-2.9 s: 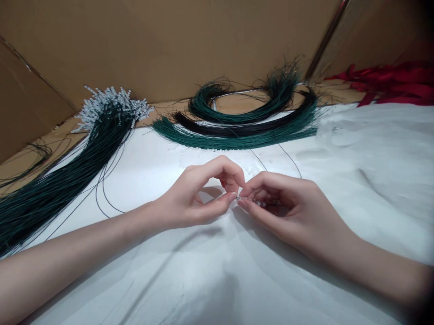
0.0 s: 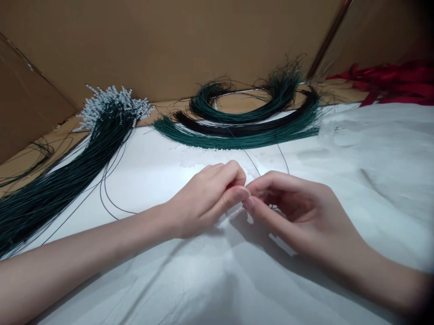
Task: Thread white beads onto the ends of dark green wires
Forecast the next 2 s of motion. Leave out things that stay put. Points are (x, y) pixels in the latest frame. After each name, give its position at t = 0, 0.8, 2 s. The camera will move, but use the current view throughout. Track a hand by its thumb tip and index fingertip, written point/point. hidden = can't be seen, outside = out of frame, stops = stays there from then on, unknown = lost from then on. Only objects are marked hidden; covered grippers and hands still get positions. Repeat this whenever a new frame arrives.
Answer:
dark green wire: (245, 199) (243, 201) (232, 176)
small white bead: (243, 200) (242, 203) (238, 179)
left hand: (250, 191)/(238, 197) (248, 189)/(227, 208) (219, 156)/(226, 177)
right hand: (243, 202)/(244, 207) (243, 206)/(254, 195) (246, 180)/(249, 191)

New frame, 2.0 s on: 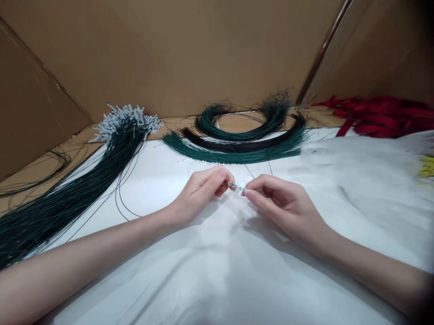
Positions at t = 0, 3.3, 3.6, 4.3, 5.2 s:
right hand: (246, 191)/(248, 200) (138, 102)/(144, 100) (158, 95)/(162, 107) (207, 215)/(205, 218) (204, 224)/(208, 228)

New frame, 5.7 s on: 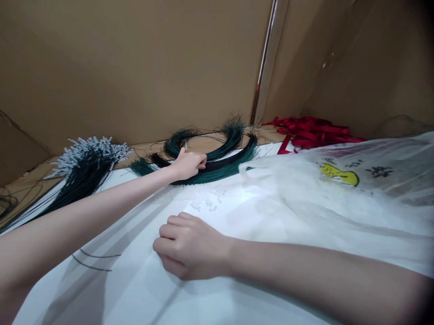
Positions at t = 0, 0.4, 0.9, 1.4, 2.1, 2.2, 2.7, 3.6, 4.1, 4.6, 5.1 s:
dark green wire: hidden hidden hidden hidden hidden hidden hidden (192, 161) (180, 166) (157, 177) (143, 191)
left hand: (201, 165)/(200, 168) (200, 164)/(199, 168) (204, 162)/(203, 166) (213, 168)/(209, 169) (218, 169)/(213, 170) (219, 173)/(214, 173) (218, 171)/(213, 172) (193, 164)/(183, 168) (176, 169)/(172, 174) (135, 172)/(132, 178) (108, 176)/(107, 183)
right hand: (163, 253)/(169, 256) (161, 254)/(168, 256) (162, 254)/(168, 256) (162, 254)/(168, 256) (162, 254)/(168, 257) (162, 254)/(168, 257) (162, 253)/(167, 256) (197, 158)/(194, 149) (197, 147)/(183, 156) (192, 157)/(181, 172) (168, 186)/(160, 202)

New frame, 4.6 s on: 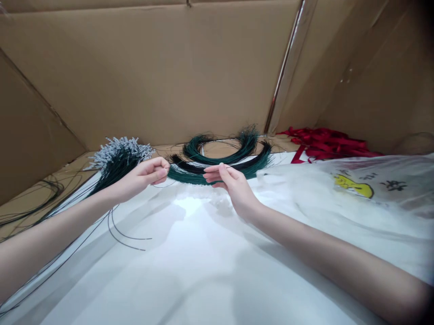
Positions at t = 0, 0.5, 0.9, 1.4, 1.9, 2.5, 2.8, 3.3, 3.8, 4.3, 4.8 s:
dark green wire: (186, 174) (175, 185) (170, 204) (166, 207) (170, 210) (166, 237) (164, 254) (181, 265) (195, 265) (199, 265) (195, 273)
left hand: (169, 169)/(164, 174) (147, 170)/(145, 176) (139, 180)/(137, 187) (140, 189)/(136, 196) (155, 204)/(151, 210) (171, 208)/(183, 199) (186, 210)/(183, 219) (189, 219)/(184, 199) (209, 232)/(191, 211) (208, 210)/(203, 220) (207, 211)/(201, 219)
right hand: (219, 160)/(206, 172) (198, 183)/(190, 196) (184, 200)/(178, 214) (179, 203)/(171, 219) (188, 188)/(180, 209) (173, 219)/(179, 244) (172, 235)/(170, 246) (201, 204)/(192, 212) (195, 221)/(202, 233) (200, 221)/(208, 237) (199, 223)/(206, 237)

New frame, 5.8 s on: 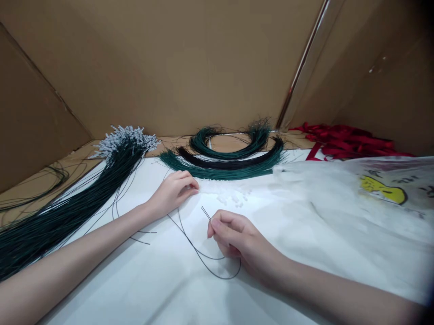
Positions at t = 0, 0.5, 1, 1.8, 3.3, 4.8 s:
dark green wire: (218, 276) (220, 267) (213, 260) (221, 254) (224, 258) (223, 258)
small white bead: hidden (198, 186) (209, 199) (210, 208) (211, 215) (212, 218)
left hand: (197, 189)/(198, 191) (194, 185)/(196, 189) (208, 199)/(208, 197) (209, 209)/(211, 207) (212, 215)/(209, 214) (214, 217)/(212, 212)
right hand: (210, 217)/(213, 238) (213, 212)/(214, 231) (217, 203)/(219, 216) (216, 209)/(219, 223) (215, 214)/(220, 227) (216, 219)/(221, 231)

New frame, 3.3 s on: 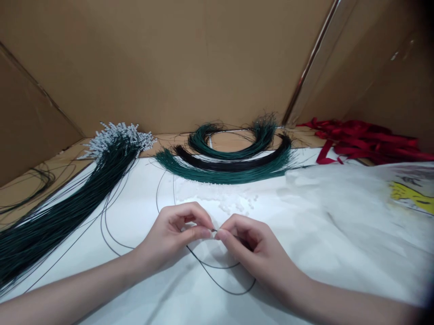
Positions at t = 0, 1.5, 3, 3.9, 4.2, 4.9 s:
left hand: (214, 232)/(210, 231) (216, 234)/(213, 228) (214, 235)/(214, 230) (215, 235)/(219, 219) (211, 233)/(214, 220) (198, 198)/(199, 198)
right hand: (217, 231)/(222, 246) (218, 237)/(224, 251) (218, 238)/(220, 252) (223, 230)/(224, 228) (221, 233)/(220, 234) (217, 240)/(218, 253)

